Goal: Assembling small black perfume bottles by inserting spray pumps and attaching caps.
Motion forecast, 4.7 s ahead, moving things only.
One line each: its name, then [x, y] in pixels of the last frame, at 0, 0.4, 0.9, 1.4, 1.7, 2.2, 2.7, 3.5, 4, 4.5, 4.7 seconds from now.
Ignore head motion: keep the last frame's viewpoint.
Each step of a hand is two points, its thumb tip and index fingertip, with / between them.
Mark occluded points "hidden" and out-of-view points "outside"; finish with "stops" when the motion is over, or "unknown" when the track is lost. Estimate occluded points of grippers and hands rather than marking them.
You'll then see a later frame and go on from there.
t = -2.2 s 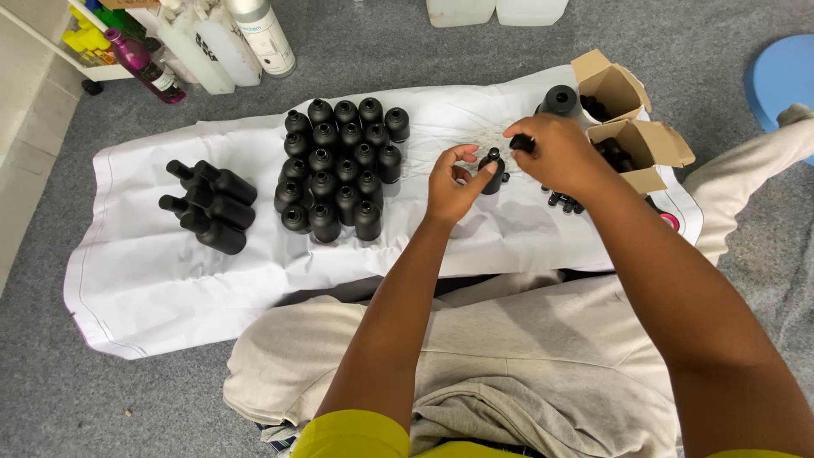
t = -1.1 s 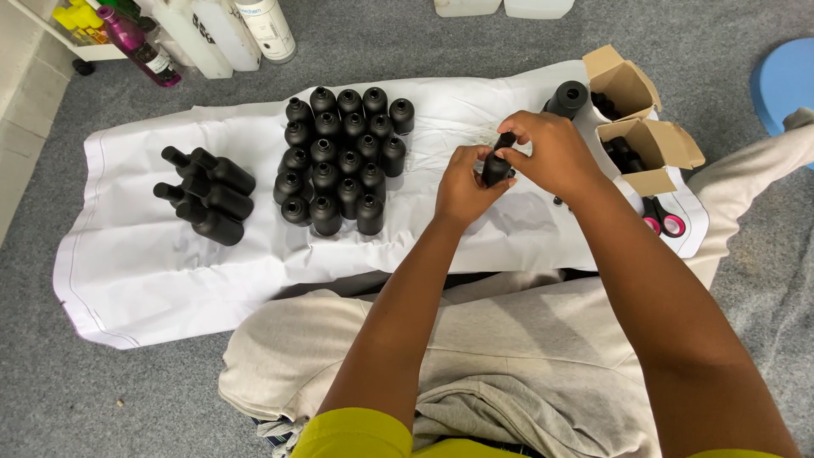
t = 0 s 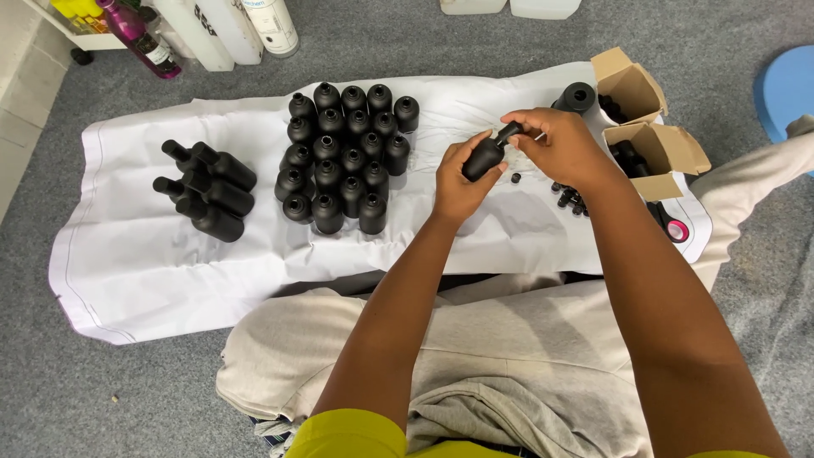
black perfume bottle: [482, 159] [475, 151] [472, 153] [474, 157] [469, 163] stops
black bottle cap: [510, 130] [516, 135] [507, 147] [509, 150] [508, 160] [500, 164] stops
left hand: [505, 165]/[490, 132] [488, 149]/[477, 136] [484, 146]/[478, 140] [475, 143]/[476, 149] [463, 138]/[470, 160] [465, 141]/[469, 163] [462, 143]/[469, 162] [466, 144]/[472, 164] [459, 144]/[467, 162] stops
right hand: [517, 139]/[509, 122] [523, 142]/[519, 137] [513, 136]/[522, 162] [515, 145]/[520, 146] [516, 171]/[515, 155] [500, 160]/[510, 183] [495, 170]/[506, 157] [481, 166]/[503, 158] [483, 169]/[497, 154] [493, 145]/[498, 174] [490, 172]/[502, 154]

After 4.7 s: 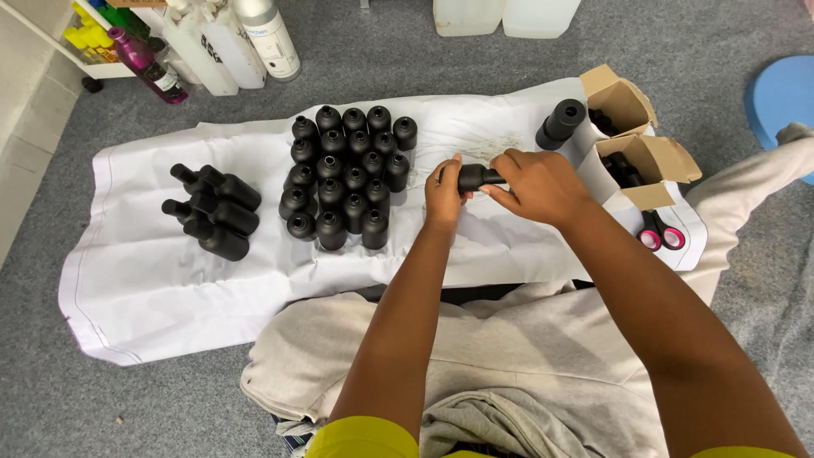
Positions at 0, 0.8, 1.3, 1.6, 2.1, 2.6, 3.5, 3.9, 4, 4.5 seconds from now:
black bottle cap: [495, 177] [494, 168] [492, 158] stops
left hand: [458, 156]/[467, 177] [459, 153]/[468, 173] [450, 150]/[463, 168] [450, 146]/[461, 163] [443, 147]/[455, 166] [449, 148]/[457, 165] stops
right hand: [489, 184]/[500, 167] [492, 161]/[501, 186] [489, 150]/[504, 169] [488, 138]/[504, 172] [486, 157]/[492, 147] [482, 149]/[494, 169] [490, 161]/[494, 161] [489, 147]/[496, 175] [491, 144]/[497, 173] [489, 151]/[496, 152]

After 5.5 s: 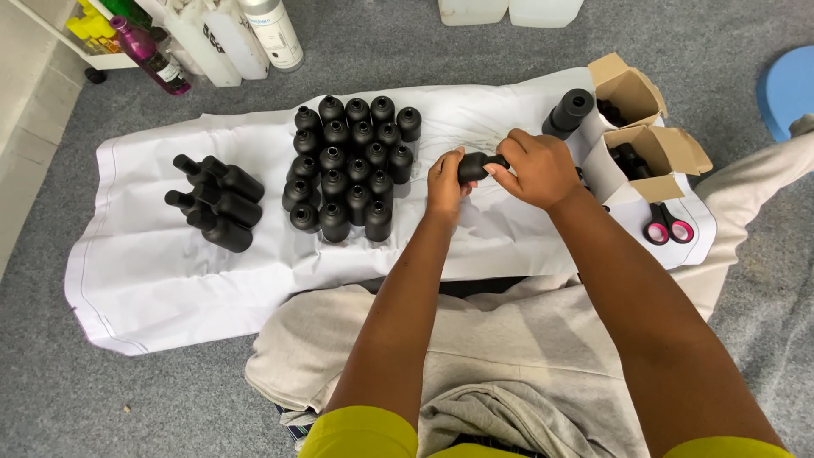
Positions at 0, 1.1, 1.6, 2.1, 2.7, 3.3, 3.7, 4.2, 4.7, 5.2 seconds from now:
black bottle cap: [497, 162] [496, 149] [498, 144] [499, 144] [494, 141] [497, 146] [498, 149] [497, 153] [496, 146] [494, 155]
right hand: [488, 163]/[505, 153] [492, 143]/[498, 166] [495, 139]/[493, 153] [494, 148]/[493, 157] [493, 147]/[490, 136] [493, 141]/[501, 156] [495, 144]/[499, 149] [494, 162]/[497, 150] [486, 146]/[501, 154] [491, 160]/[494, 153]

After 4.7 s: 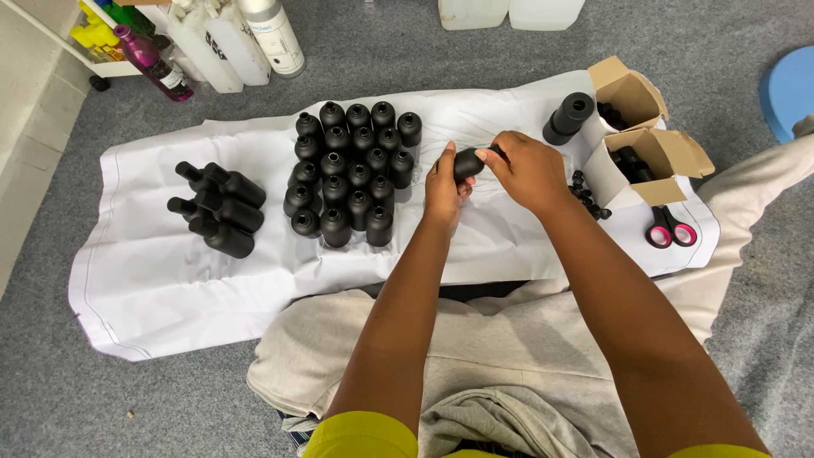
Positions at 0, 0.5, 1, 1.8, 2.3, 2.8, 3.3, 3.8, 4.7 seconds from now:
black perfume bottle: [464, 164] [463, 168] [466, 166] [469, 167] [488, 166] [481, 179] stops
left hand: [450, 142]/[462, 164] [451, 146]/[461, 164] [454, 146]/[462, 163] [463, 147]/[468, 164] [502, 167]/[487, 151] [503, 181]/[497, 173] [498, 188]/[494, 180] stops
right hand: [484, 150]/[498, 157] [488, 164]/[491, 158] [491, 151]/[507, 173] [490, 152]/[505, 168] [514, 142]/[521, 176] [482, 153]/[495, 144] [475, 144]/[496, 162] [479, 145]/[507, 160] [493, 145]/[508, 169]

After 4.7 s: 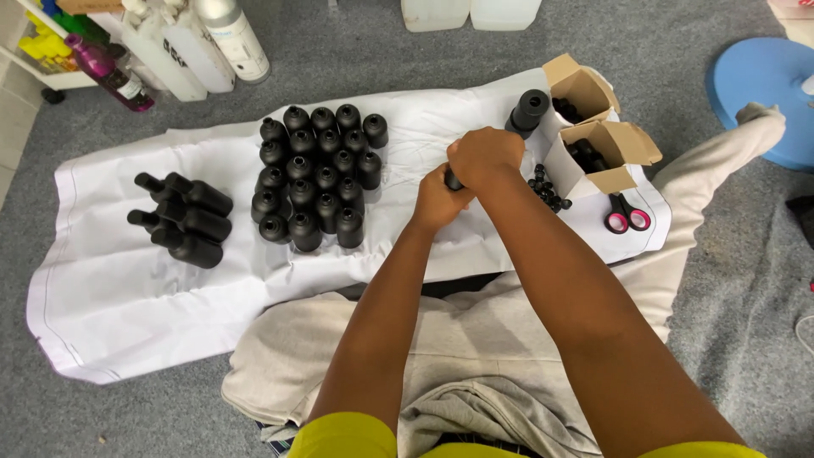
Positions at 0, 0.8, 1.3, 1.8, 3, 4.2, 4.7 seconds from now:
black perfume bottle: [454, 179] [451, 179] [453, 180] [457, 184] [458, 183] [445, 176] [446, 164]
black bottle cap: hidden [459, 150] [461, 155] [464, 154] [466, 152] [434, 143] [439, 138]
left hand: [473, 190]/[467, 184] [472, 187]/[467, 181] [470, 192]/[469, 187] [472, 197]/[473, 193] [472, 198]/[473, 193] [445, 151]/[452, 153] [474, 162]/[455, 143]
right hand: [464, 146]/[479, 169] [453, 141]/[464, 168] [450, 151]/[469, 172] [454, 158]/[471, 176] [454, 152]/[466, 178] [461, 163]/[460, 164] [470, 163]/[467, 155]

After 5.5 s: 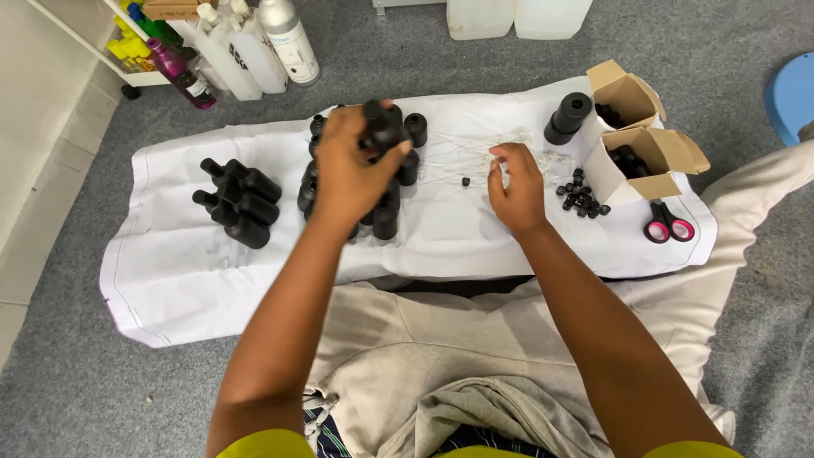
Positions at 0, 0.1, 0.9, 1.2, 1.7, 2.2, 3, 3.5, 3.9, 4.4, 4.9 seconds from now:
black perfume bottle: [385, 132] [353, 140] [252, 253] [201, 254] [217, 242] [213, 235] [214, 233] [230, 233] stops
black bottle cap: [374, 111] [332, 117] [228, 228] [166, 239] [192, 229] [197, 219] [195, 218] [206, 217] stops
black perfume bottle: [416, 129] [416, 129] [416, 129] [416, 129] [416, 129] [416, 129] [416, 129] [416, 129] [416, 129] [422, 129] [442, 106]
left hand: [405, 148]/[387, 105] [368, 153]/[346, 110] [260, 257]/[225, 216] [212, 258]/[160, 228] [226, 240]/[186, 216] [240, 240]/[201, 221] [243, 242]/[186, 218] [195, 264]/[144, 231] [229, 175]/[160, 122] [411, 155]/[407, 101] [427, 140]/[420, 89]
right hand: [497, 162]/[490, 152] [475, 155]/[464, 140] [287, 255]/[249, 242] [295, 243]/[256, 223] [273, 246]/[220, 233] [267, 252]/[227, 239] [266, 268]/[224, 249] [309, 209]/[282, 190] [454, 141]/[448, 115] [435, 142]/[421, 99] [447, 112]/[443, 86]

